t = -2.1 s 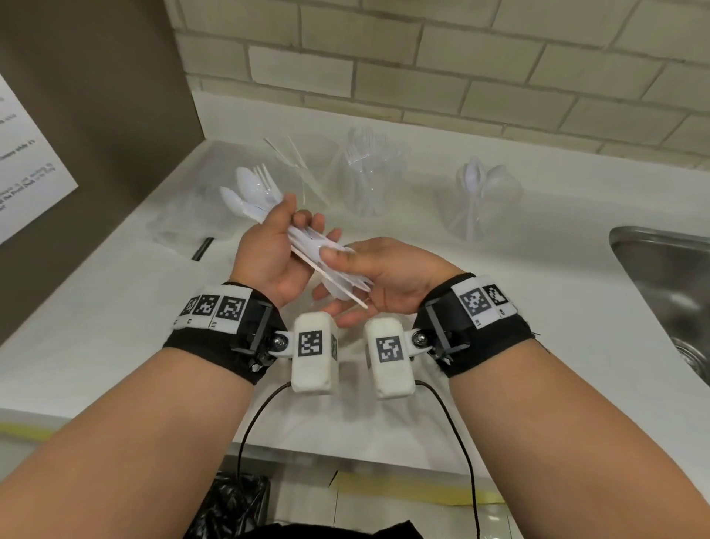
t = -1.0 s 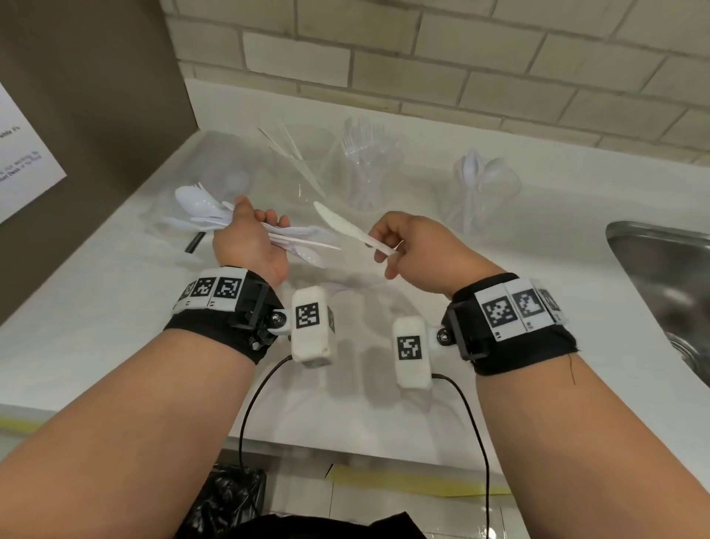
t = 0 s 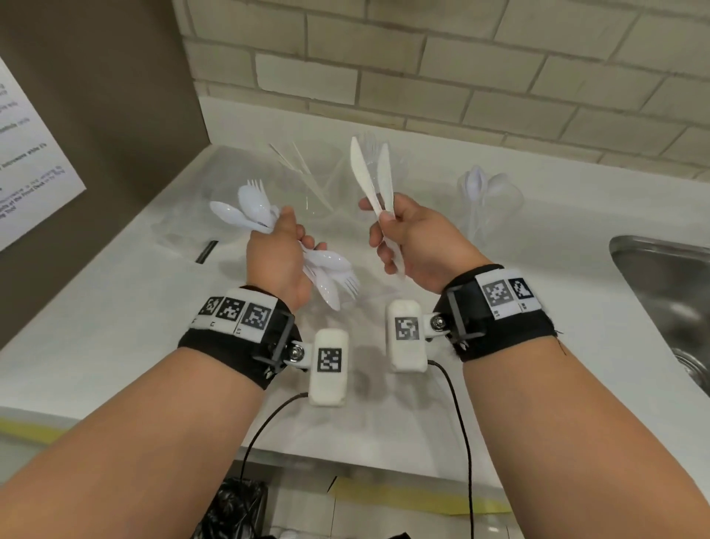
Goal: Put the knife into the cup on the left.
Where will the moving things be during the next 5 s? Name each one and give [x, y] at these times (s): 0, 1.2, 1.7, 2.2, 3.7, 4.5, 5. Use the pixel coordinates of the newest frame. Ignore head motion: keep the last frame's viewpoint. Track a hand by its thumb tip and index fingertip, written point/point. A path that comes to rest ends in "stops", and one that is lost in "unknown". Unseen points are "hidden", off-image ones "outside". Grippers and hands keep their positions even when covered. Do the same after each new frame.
bunch of white plastic cutlery: [286, 239] [250, 243] [267, 252] [265, 247] [326, 261] [337, 267] [339, 270]
white plastic knife: [371, 191] [329, 122] [308, 176] hidden hidden hidden hidden
white plastic knife: [388, 198] [327, 128] [322, 178] hidden hidden hidden hidden
white plastic forks: [266, 207] [240, 191] [256, 202] [246, 195] [343, 224] [391, 224] [378, 236]
left hand: [290, 212]/[298, 218] [256, 209]/[265, 209] [272, 218]/[279, 220] [266, 208]/[271, 213] [345, 236]/[360, 246] [354, 240]/[376, 255] [370, 257]/[377, 269]
right hand: [383, 218]/[362, 212] [326, 131]/[318, 119] [322, 169]/[334, 155] [306, 144]/[310, 143] [355, 206]/[346, 220] [349, 204]/[364, 206] [349, 249]/[353, 244]

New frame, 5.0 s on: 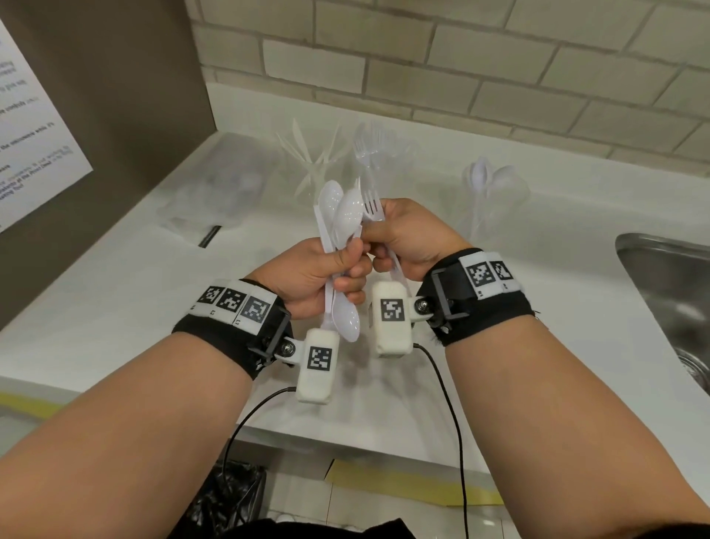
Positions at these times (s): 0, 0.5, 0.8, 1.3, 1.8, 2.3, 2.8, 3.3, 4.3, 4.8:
bunch of white plastic cutlery: [338, 253] [321, 255] [312, 249] [289, 251] [274, 239] [290, 224] [279, 229] [300, 226] [361, 235] [429, 194]
white plastic forks: [377, 220] [427, 164] [393, 219] [444, 89] [383, 122] [372, 157] stops
left hand: [369, 241]/[376, 254] [327, 215]/[352, 242] [312, 208]/[330, 224] [294, 206]/[307, 227] [278, 194]/[291, 215] [286, 184]/[302, 201] [282, 199]/[296, 213] [320, 224]/[341, 227] [385, 265]/[383, 266] [408, 286]/[399, 290]
right hand: [349, 235]/[354, 229] [429, 140]/[428, 130] [365, 206]/[366, 213] [424, 101]/[420, 104] [368, 129]/[380, 118] [335, 174]/[342, 190] [366, 255]/[360, 260] [395, 200]/[379, 201] [338, 221]/[348, 239] [419, 173]/[418, 176]

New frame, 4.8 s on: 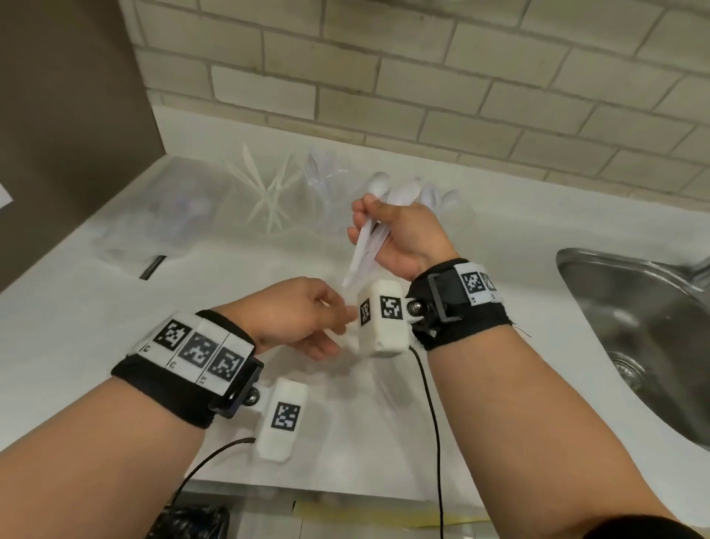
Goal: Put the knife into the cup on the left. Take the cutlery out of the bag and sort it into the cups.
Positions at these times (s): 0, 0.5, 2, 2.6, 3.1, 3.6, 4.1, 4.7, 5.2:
bunch of white plastic cutlery: [375, 222] hidden [430, 204] stops
clear bag with black zipper: [162, 216] [162, 216] [162, 216] [162, 216] [162, 216] [162, 216] [162, 216] [162, 216] [186, 236]

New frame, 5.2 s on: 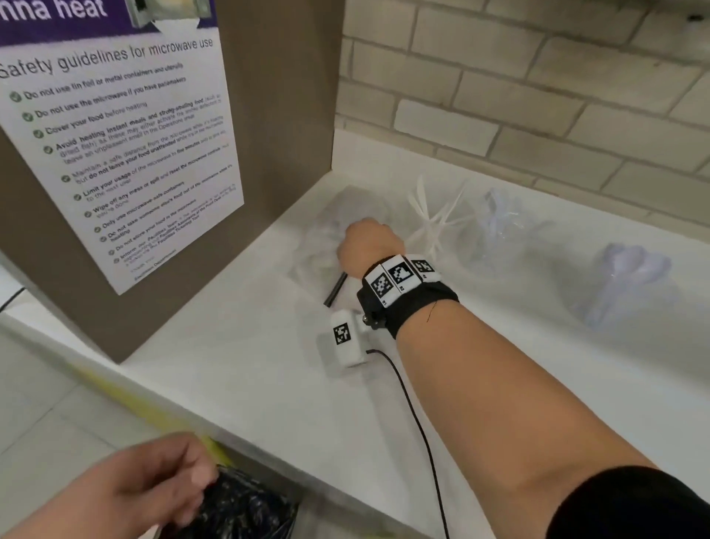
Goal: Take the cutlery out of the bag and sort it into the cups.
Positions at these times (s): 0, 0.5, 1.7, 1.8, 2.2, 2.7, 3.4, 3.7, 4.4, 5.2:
clear bag with black zipper: [375, 260] [452, 318] [501, 356] [500, 360] [506, 367] [502, 329] [454, 314] [456, 306] [463, 323] [482, 338]
thick bunch of white plastic cutlery: hidden [459, 337] [509, 396] [508, 394] [507, 404] [479, 375] [458, 359] [445, 353] hidden hidden

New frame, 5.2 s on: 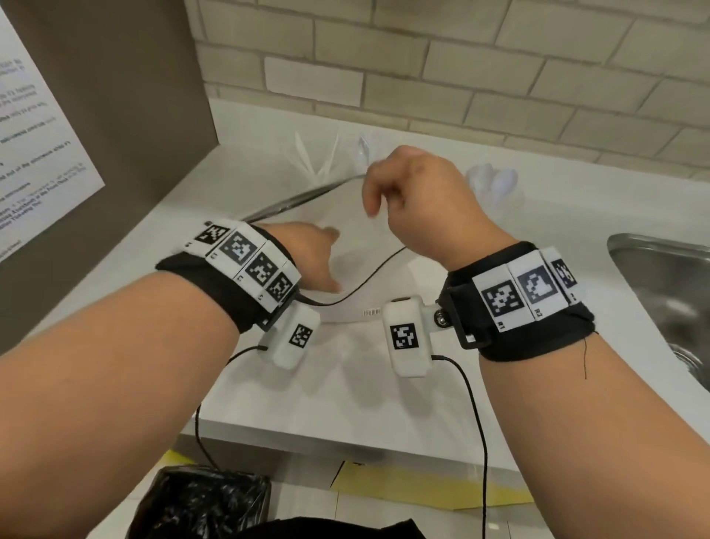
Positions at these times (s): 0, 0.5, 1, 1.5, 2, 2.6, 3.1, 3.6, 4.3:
clear bag with black zipper: [346, 261] [345, 259] [344, 266] [339, 268] [347, 287] [344, 291] [334, 309] [321, 330] [265, 294]
thick bunch of white plastic cutlery: hidden hidden hidden hidden [348, 319] [349, 334] [334, 308] [322, 318] [283, 294]
left hand: [338, 285]/[331, 240] [353, 201]/[341, 234] [338, 215]/[315, 173] [311, 245]/[298, 211] [319, 248]/[321, 244] [321, 268]/[327, 246] [316, 328]/[303, 266] [322, 336]/[318, 286] [263, 302]/[288, 258]
right hand: [398, 195]/[368, 205] [416, 234]/[377, 178] [347, 217]/[382, 194] [371, 241]/[346, 219] [371, 260]/[352, 219] [381, 270]/[361, 243] [369, 332]/[348, 260] [350, 350]/[330, 285] [304, 306]/[289, 250]

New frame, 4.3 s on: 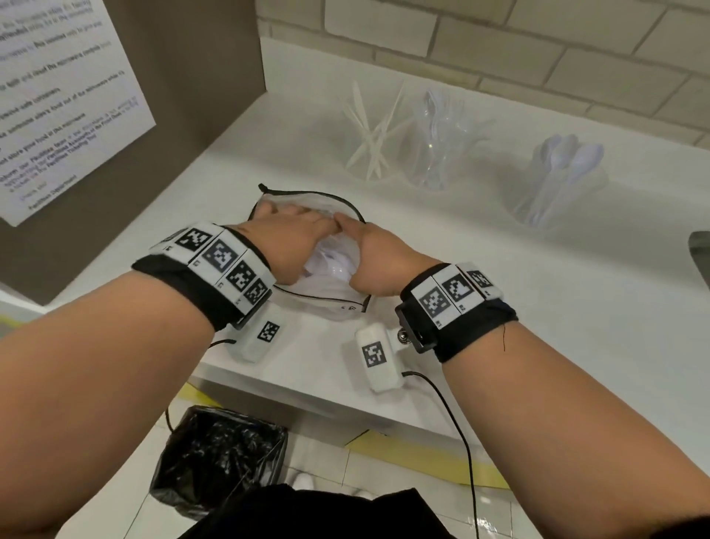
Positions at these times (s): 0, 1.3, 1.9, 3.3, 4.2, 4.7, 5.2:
clear bag with black zipper: [319, 258] [304, 262] [245, 204] stops
thick bunch of white plastic cutlery: [331, 259] [307, 195] [269, 85] [406, 209] [342, 206] [341, 193] [376, 173]
white plastic knife: hidden hidden [275, 31] [441, 168] [448, 46] [380, 129] [414, 111]
left hand: [310, 265]/[339, 222] [318, 218]/[302, 181] [299, 72]/[303, 80] [445, 210]/[446, 223] [370, 200]/[370, 204] [367, 182]/[371, 187] [397, 164]/[403, 159]
right hand: [354, 275]/[341, 213] [335, 275]/[342, 223] [386, 173]/[368, 176] [473, 154]/[458, 151] outside [398, 88]/[399, 83] [410, 231]/[432, 211]

